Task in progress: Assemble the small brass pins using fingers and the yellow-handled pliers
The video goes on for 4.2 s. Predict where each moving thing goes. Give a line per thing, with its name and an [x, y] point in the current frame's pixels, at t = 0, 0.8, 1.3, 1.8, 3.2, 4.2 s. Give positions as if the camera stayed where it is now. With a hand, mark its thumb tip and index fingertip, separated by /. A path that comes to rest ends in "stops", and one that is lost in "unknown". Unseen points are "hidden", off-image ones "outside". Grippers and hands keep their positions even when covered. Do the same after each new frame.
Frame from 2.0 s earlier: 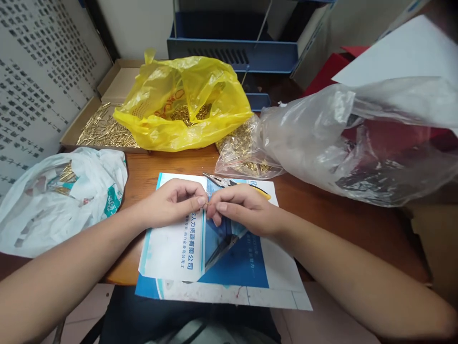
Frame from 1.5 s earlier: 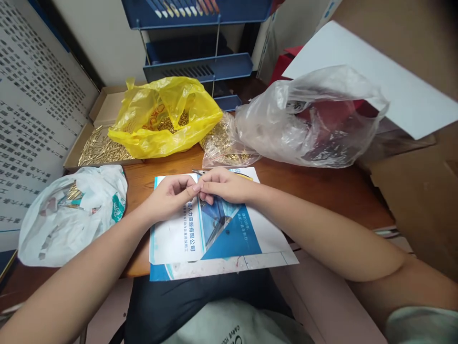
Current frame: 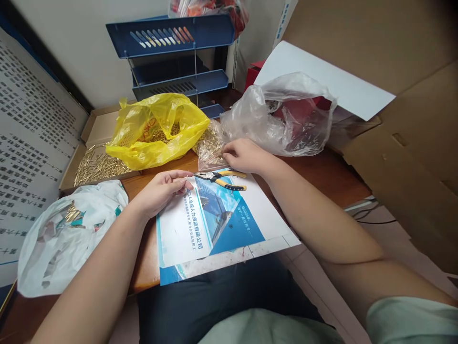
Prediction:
left hand: [193, 182]/[194, 176] [188, 175]/[189, 180] [182, 174]/[178, 182] [184, 176]/[182, 193] [188, 173]/[188, 185] [184, 175]/[185, 189]
right hand: [224, 158]/[225, 163] [223, 148]/[217, 145] unknown

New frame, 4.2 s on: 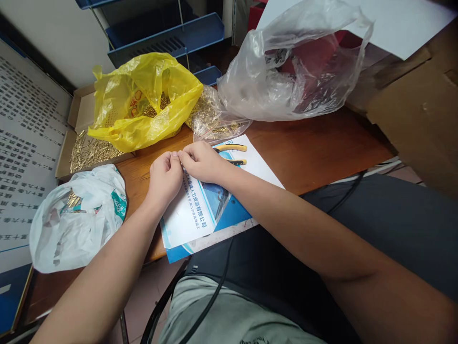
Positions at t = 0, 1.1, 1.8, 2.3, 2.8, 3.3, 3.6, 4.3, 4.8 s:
left hand: [177, 153]/[179, 168] [195, 173]/[189, 186] [203, 172]/[194, 187] [202, 170]/[194, 186] [199, 165]/[190, 182] [196, 166]/[188, 181] [198, 169]/[187, 182] [203, 168]/[190, 183] [199, 167]/[192, 181]
right hand: [180, 155]/[189, 167] [202, 172]/[212, 179] [206, 174]/[214, 180] [204, 172]/[211, 179] [201, 171]/[206, 180] [198, 170]/[204, 181] [198, 172]/[204, 182] [198, 174]/[211, 181] [198, 173]/[205, 184]

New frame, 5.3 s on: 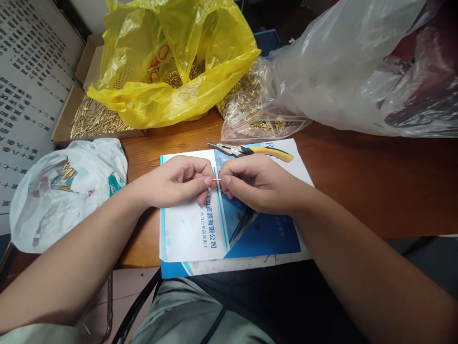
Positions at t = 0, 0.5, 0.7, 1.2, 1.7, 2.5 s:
left hand: [227, 192]/[209, 192] [228, 194]/[209, 195] [226, 194]/[208, 194] [225, 191]/[210, 190] [224, 180]/[210, 187] [225, 178]/[207, 187]
right hand: [222, 181]/[233, 197] [221, 185]/[235, 199] [221, 186]/[231, 202] [223, 182]/[228, 198] [229, 181]/[230, 195] [231, 178]/[233, 193]

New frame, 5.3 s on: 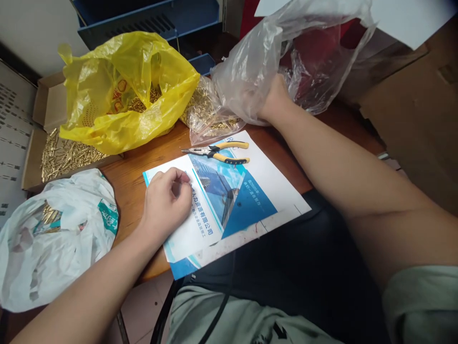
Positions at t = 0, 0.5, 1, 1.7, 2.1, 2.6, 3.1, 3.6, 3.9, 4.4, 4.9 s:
left hand: [185, 185]/[187, 184] [184, 180]/[182, 174] [181, 173]/[187, 171] [174, 168]/[177, 190] [177, 167]/[171, 192] [180, 169]/[181, 185] [183, 172]/[184, 180] [184, 172]/[183, 180] [182, 171]/[179, 189] [187, 172]/[187, 186] [190, 177]/[191, 185]

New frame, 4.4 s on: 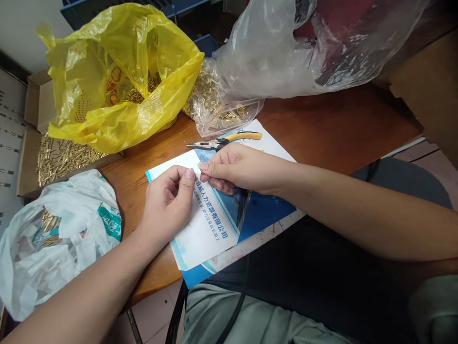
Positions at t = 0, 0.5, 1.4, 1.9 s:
left hand: [196, 169]/[195, 186] [199, 174]/[200, 184] [202, 180]/[195, 194] [201, 184]/[191, 197]
right hand: [190, 173]/[210, 187] [194, 168]/[213, 187] [197, 174]/[211, 190] [200, 178]/[214, 192]

